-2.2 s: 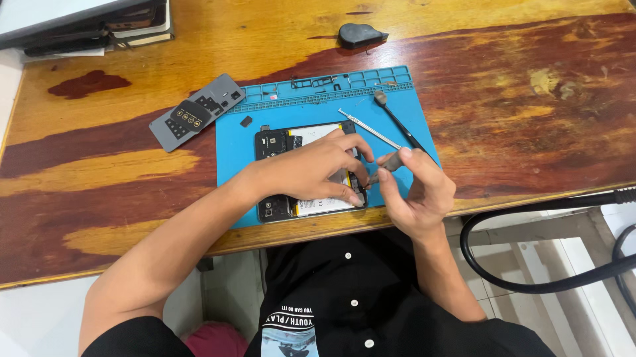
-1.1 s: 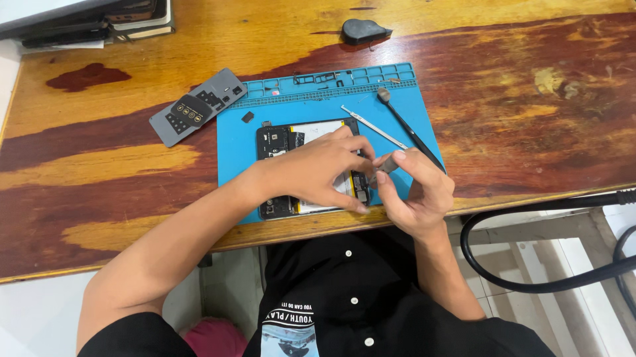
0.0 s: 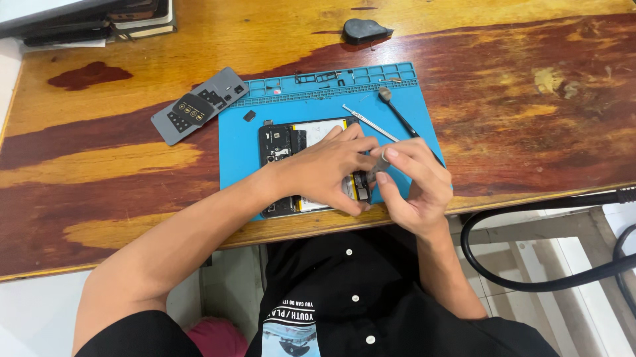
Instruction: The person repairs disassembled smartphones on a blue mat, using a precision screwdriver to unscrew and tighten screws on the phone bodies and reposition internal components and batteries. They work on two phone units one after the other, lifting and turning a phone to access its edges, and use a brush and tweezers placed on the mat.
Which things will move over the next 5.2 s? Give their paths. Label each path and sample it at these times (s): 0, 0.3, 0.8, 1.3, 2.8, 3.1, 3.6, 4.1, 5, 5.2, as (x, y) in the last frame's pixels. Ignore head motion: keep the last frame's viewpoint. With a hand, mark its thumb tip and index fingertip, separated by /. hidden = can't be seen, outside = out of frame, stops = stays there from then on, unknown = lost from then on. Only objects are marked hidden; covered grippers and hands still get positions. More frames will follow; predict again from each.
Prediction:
gray precision screwdriver: (379, 167) (379, 165) (379, 165) (381, 166) (413, 148) (413, 149) (413, 149) (419, 153) stops
left hand: (358, 214)/(367, 184) (360, 212)/(370, 182) (359, 213)/(363, 185) (359, 210)/(369, 167) (360, 114)/(353, 134) (361, 110)/(349, 137) (363, 115)/(350, 140) (365, 123)/(357, 144) (366, 124)/(356, 148) (371, 135)/(359, 149)
right hand: (379, 173)/(388, 152) (373, 169)/(387, 144) (375, 169)/(386, 144) (374, 173)/(387, 151) (419, 153)/(459, 161) (419, 154)/(459, 165) (419, 155)/(459, 163) (428, 158)/(470, 165) (424, 156)/(462, 166) (428, 157)/(465, 164)

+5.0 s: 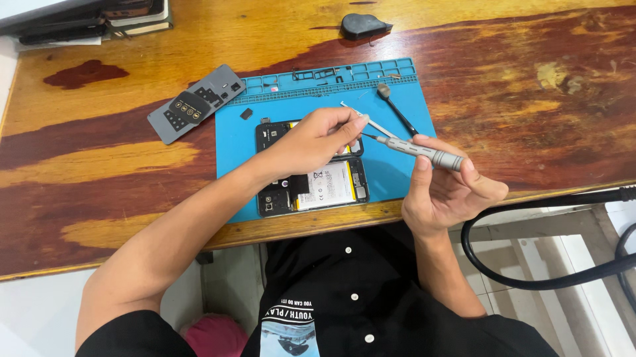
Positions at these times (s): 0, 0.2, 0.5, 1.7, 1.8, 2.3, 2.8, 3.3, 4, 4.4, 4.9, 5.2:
gray precision screwdriver: (415, 150) (418, 151) (425, 166) (386, 183) (383, 183) (377, 183) (375, 184) (373, 183) (376, 178) (374, 181) stops
left hand: (364, 122)/(355, 146) (369, 132)/(358, 147) (364, 197)/(363, 180) (351, 231)/(360, 196) (350, 229)/(361, 194) (358, 214)/(371, 189) (361, 225)/(370, 195) (358, 235)/(370, 190) outside/(350, 345) outside/(396, 349) outside/(398, 350) outside/(391, 353)
right hand: (423, 154)/(461, 164) (427, 155)/(464, 162) (432, 164)/(476, 156) (372, 181)/(390, 173) (370, 181)/(387, 172) (375, 191)/(386, 174) (358, 195)/(379, 169) (355, 191)/(372, 168) (366, 182)/(380, 162) (363, 181)/(376, 161) (370, 188)/(381, 163) (368, 190)/(378, 163)

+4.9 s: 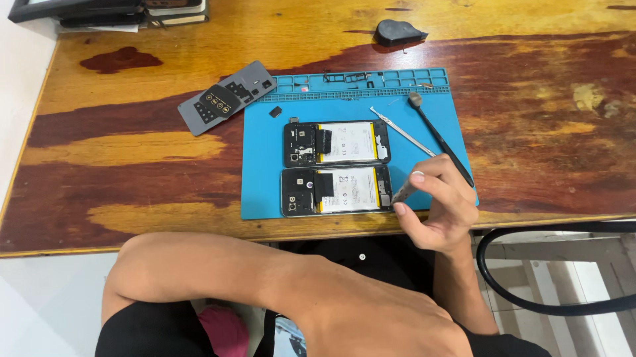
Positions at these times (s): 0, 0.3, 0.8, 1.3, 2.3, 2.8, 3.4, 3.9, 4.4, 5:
gray precision screwdriver: (403, 191) (402, 192) (406, 188) (409, 183) (440, 165) (449, 164) (446, 164) (444, 164) (418, 183) (410, 193)
left hand: outside outside (422, 282)/(418, 269) (336, 101)/(344, 91) (367, 97)/(360, 94) (390, 129)/(378, 145) (392, 136)/(380, 151) (394, 143)/(384, 155) (351, 225)/(377, 211) (352, 225)/(374, 206)
right hand: (397, 197)/(414, 174) (395, 199)/(412, 173) (392, 202)/(409, 175) (399, 187)/(421, 166) (430, 168)/(481, 160) (444, 165)/(493, 176) (437, 167)/(490, 173) (434, 167)/(484, 173) (405, 188)/(445, 167) (395, 193)/(427, 176)

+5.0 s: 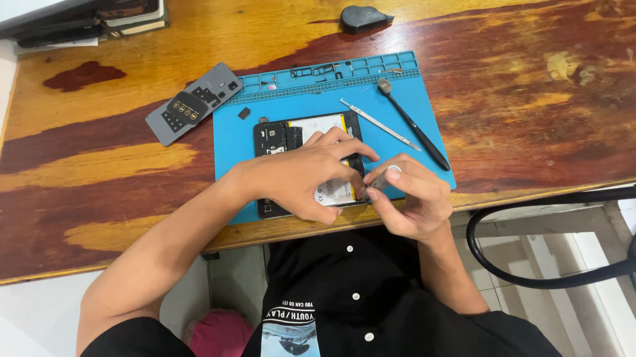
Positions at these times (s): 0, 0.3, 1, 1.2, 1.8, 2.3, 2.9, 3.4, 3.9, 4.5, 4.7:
gray precision screwdriver: (380, 183) (379, 185) (375, 188) (374, 188) (371, 189) (375, 196) (378, 190) (385, 186) (380, 189) stops
left hand: (330, 220)/(351, 199) (329, 222)/(351, 202) (326, 203)/(352, 178) (321, 160)/(342, 155) (297, 107)/(312, 98) (293, 97)/(301, 89) (307, 100)/(313, 93) (305, 101)/(306, 96) (309, 103)/(306, 97) (305, 99)/(306, 97) (310, 106)/(309, 101)
right hand: (367, 185)/(391, 166) (364, 187)/(388, 171) (366, 191)/(381, 175) (367, 193)/(381, 178) (366, 195)/(378, 179) (361, 197)/(380, 182) (356, 202)/(385, 172) (366, 192)/(400, 167) (374, 199)/(395, 175) (367, 196)/(386, 171) (367, 197)/(389, 171)

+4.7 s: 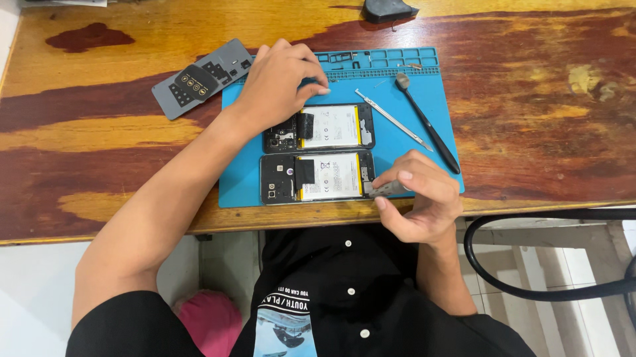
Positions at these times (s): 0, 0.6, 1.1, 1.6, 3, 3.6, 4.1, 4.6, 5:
gray precision screwdriver: (390, 186) (416, 165) (427, 160) (426, 159) (387, 166) stops
left hand: (323, 93)/(322, 89) (356, 98)/(350, 103) (373, 128)/(365, 138) (376, 131)/(367, 143) (370, 159)/(367, 162) (348, 98)/(347, 120) (348, 102)/(342, 118) (347, 100)/(337, 114) (347, 100)/(337, 109)
right hand: (375, 193)/(404, 168) (405, 165)/(456, 161) (419, 160)/(473, 169) (420, 157)/(473, 165) (375, 172)/(401, 147) (383, 177)/(404, 152) (374, 181)/(405, 156) (373, 172)/(406, 153) (371, 174)/(400, 149)

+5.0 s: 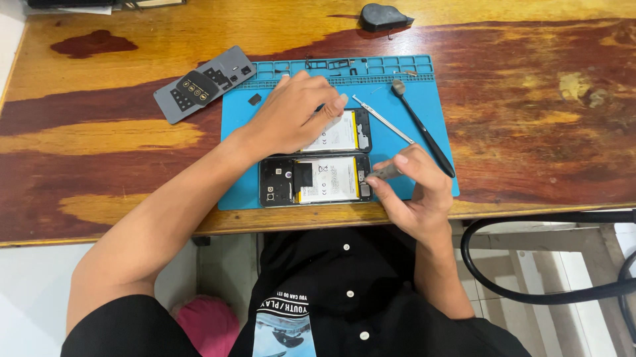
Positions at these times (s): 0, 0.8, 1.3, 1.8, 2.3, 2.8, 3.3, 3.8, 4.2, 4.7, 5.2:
gray precision screwdriver: (385, 172) (382, 167) (383, 166) (383, 167) (388, 166) (381, 172) (389, 166) (418, 158) (416, 158) (414, 157) (423, 156)
left hand: (344, 106)/(335, 115) (338, 105)/(333, 90) (321, 89)/(325, 88) (316, 92)/(321, 87) (319, 90)/(314, 89) (311, 89)/(310, 88) (319, 76)/(308, 77) (355, 107)/(347, 129) (364, 119)/(355, 141) (365, 124)/(357, 142) (354, 118)/(334, 122)
right hand: (367, 178)/(395, 152) (365, 178)/(392, 147) (370, 174)/(395, 146) (371, 173)/(396, 145) (368, 175)/(407, 144) (371, 176)/(393, 154) (377, 173)/(405, 148) (411, 159)/(457, 165) (413, 161)/(458, 168) (410, 160)/(454, 166) (419, 156)/(465, 162)

